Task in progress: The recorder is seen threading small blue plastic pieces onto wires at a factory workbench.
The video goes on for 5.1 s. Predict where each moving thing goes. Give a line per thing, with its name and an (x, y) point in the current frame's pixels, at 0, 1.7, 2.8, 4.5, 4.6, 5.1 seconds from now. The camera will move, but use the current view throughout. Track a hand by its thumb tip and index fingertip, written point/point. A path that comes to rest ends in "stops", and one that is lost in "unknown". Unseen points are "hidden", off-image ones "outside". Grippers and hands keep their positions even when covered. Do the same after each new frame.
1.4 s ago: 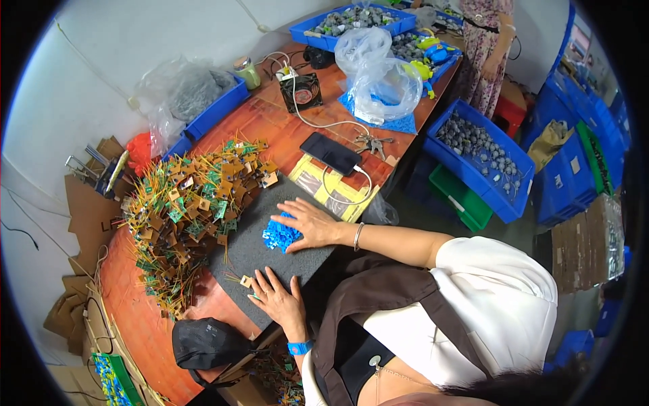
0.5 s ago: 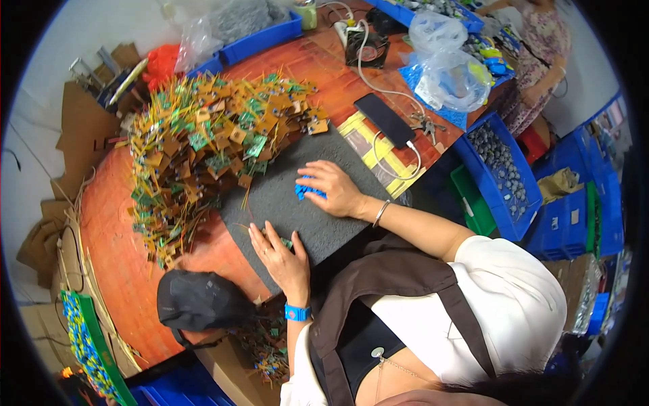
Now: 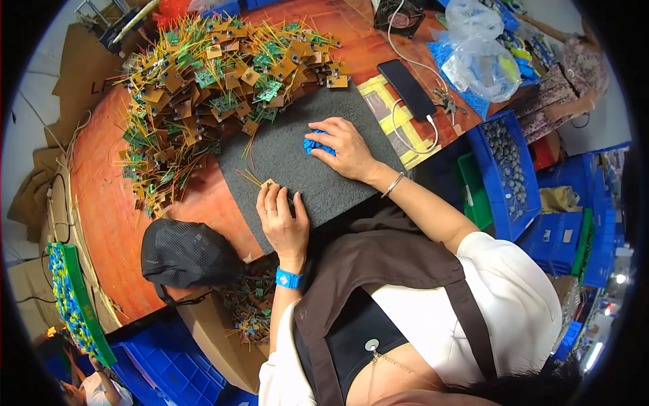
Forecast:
brown circuit board with wires: (269, 186) (285, 185) (286, 187) (274, 200) (277, 195) (272, 194)
right hand: (315, 153)/(312, 137) (308, 170)/(303, 167) (306, 185)/(306, 178) (279, 185)/(280, 179) (280, 188)/(281, 182) (279, 191)/(281, 184)

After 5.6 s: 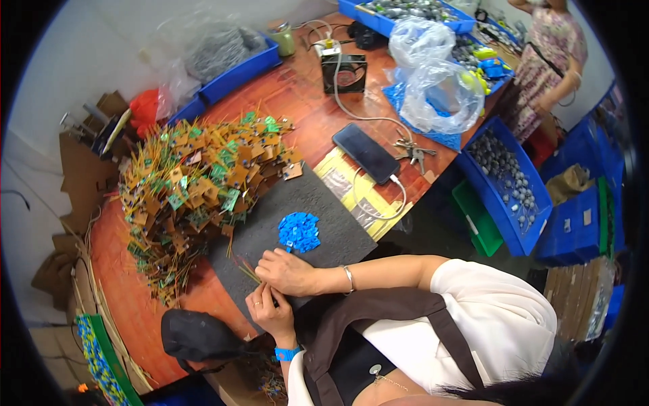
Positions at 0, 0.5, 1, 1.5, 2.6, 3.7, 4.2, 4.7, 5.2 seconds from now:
brown circuit board with wires: hidden hidden hidden hidden hidden hidden hidden (225, 191) (249, 261)
left hand: (272, 288)/(269, 282) (278, 284)/(274, 280) (271, 284)/(268, 279) (268, 288)/(264, 284) (268, 284)/(264, 279) (234, 322)/(233, 315) (257, 327)/(243, 320) (234, 201)/(222, 190) (253, 270)/(250, 257)
right hand: (268, 280)/(268, 276) (274, 278)/(274, 272) (267, 277)/(270, 272) (265, 284)/(265, 277) (263, 278)/(265, 271) (281, 267)/(286, 263) (297, 257)/(293, 252) (286, 262)/(286, 257) (292, 259)/(290, 256)

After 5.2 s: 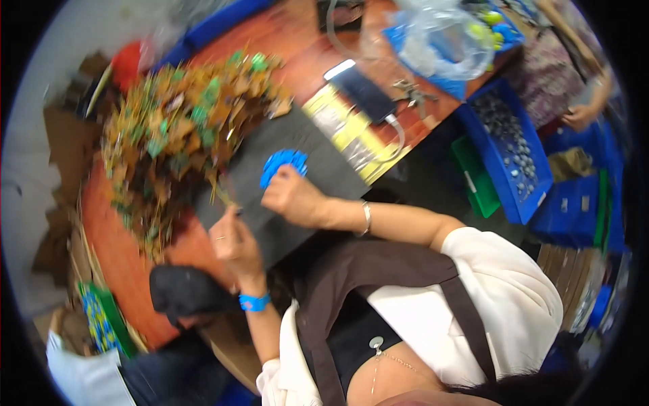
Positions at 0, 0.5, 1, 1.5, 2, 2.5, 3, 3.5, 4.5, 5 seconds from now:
brown circuit board with wires: (232, 210) (257, 236) (262, 238) (262, 237) (266, 244) (264, 241) (232, 306) hidden hidden hidden
brown circuit board with wires: hidden (221, 159) (221, 159) (221, 159) (221, 159) (221, 159) (221, 159) (221, 159) (221, 161) (241, 235)
left hand: (236, 220)/(233, 206) (276, 249)/(274, 241) (279, 255)/(278, 248) (275, 254)/(276, 248) (275, 257)/(276, 248) (273, 256)/(272, 243) (238, 309)/(232, 298) (249, 237)/(234, 225) (230, 153)/(216, 157) (265, 246)/(258, 238)
right hand: (277, 207)/(275, 204) (282, 207)/(279, 202) (283, 216)/(279, 209) (267, 225)/(267, 221) (264, 237)/(265, 233) (265, 237)/(264, 231) (266, 192)/(260, 175) (279, 193)/(267, 172) (265, 205)/(263, 203) (268, 210)/(263, 205)

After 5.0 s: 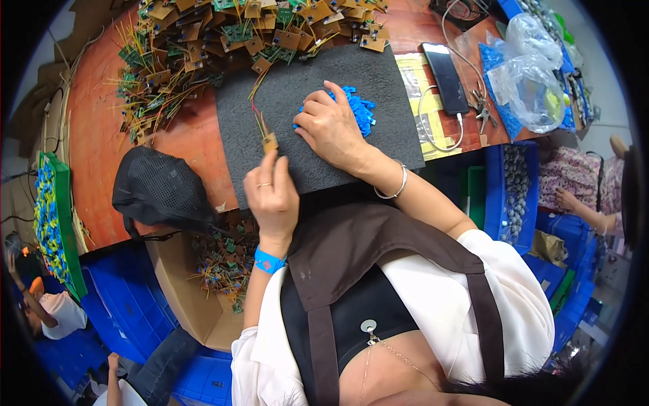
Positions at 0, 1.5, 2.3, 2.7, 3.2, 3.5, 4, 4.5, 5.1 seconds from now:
brown circuit board with wires: (270, 143) (286, 155) (284, 158) (284, 159) (284, 157) (219, 215) hidden hidden hidden
brown circuit board with wires: (262, 66) (262, 66) (262, 66) (262, 66) (262, 66) (262, 66) (262, 66) (264, 57) (199, 139)
small blue plastic cap: (295, 126) hidden hidden hidden (285, 151) (240, 200) hidden hidden hidden
left hand: (281, 168)/(280, 156) (296, 188)/(296, 178) (297, 189)/(296, 181) (294, 190)/(297, 178) (292, 186)/(293, 174) (218, 228)/(217, 205) (223, 164)/(208, 147) (260, 73)/(250, 76) (196, 140)/(195, 120)
right hand: (303, 131)/(301, 124) (297, 147)/(301, 142) (287, 154)/(290, 148) (287, 156)/(292, 151) (299, 127)/(299, 120) (314, 129)/(309, 107) (305, 123)/(305, 123) (304, 124)/(303, 124) (310, 125)/(302, 113)

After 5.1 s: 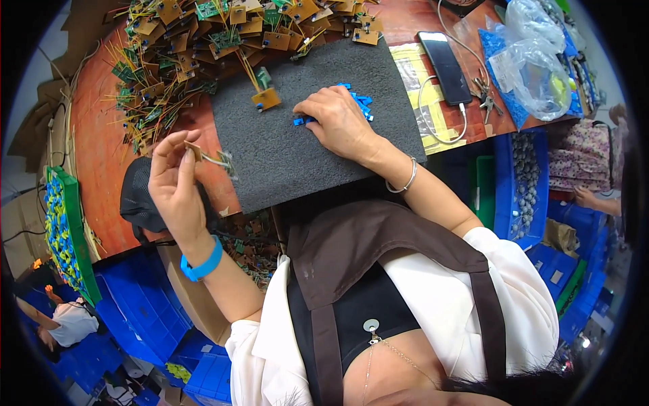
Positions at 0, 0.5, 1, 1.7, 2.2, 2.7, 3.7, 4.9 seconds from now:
brown circuit board with wires: (194, 151) (270, 150) (284, 156) stops
small blue plastic cap: hidden hidden hidden (287, 154) (288, 152) (299, 133) (299, 137) (306, 151)
left hand: (194, 150)/(191, 131) (272, 171)/(265, 151) (296, 180)/(294, 163) (303, 183)/(296, 162) stops
right hand: (309, 125)/(300, 114) (305, 132)/(305, 126) (305, 132)/(306, 127) (296, 155)/(294, 149) (296, 153)/(295, 147) (306, 137)/(304, 130) (306, 134)/(301, 130) (311, 156)/(308, 148)

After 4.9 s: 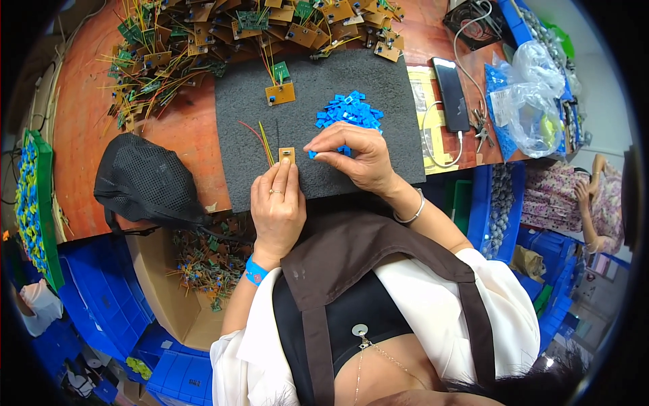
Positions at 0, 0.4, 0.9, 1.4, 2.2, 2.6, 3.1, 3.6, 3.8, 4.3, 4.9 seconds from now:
brown circuit board with wires: (287, 155) (287, 156) (287, 154) (286, 156) (285, 157) (216, 242) hidden hidden hidden hidden hidden
brown circuit board with wires: (280, 93) (280, 93) (280, 93) (280, 93) (280, 93) (280, 93) (280, 93) (254, 145) (265, 154) (274, 161) (273, 160)
small blue plastic cap: (312, 154) (314, 158) (300, 153) hidden hidden (223, 240) hidden hidden hidden hidden hidden
left hand: (294, 187)/(293, 165) (294, 185)/(294, 165) (294, 186)/(295, 164) (296, 188)/(295, 163) (294, 188)/(293, 165) (214, 250)/(213, 229) (271, 130)/(253, 111) (253, 151)/(253, 139) (273, 183)/(276, 168) (281, 190)/(285, 176) (286, 193)/(289, 182)
right hand: (316, 160)/(315, 151) (318, 163)/(318, 154) (307, 151)/(309, 148) (290, 153)/(296, 149) (289, 153)/(294, 151) (328, 116)/(328, 105) (316, 125)/(316, 122) (316, 140)/(315, 134) (323, 137)/(320, 134) (309, 157)/(310, 153) (305, 157)/(309, 153)

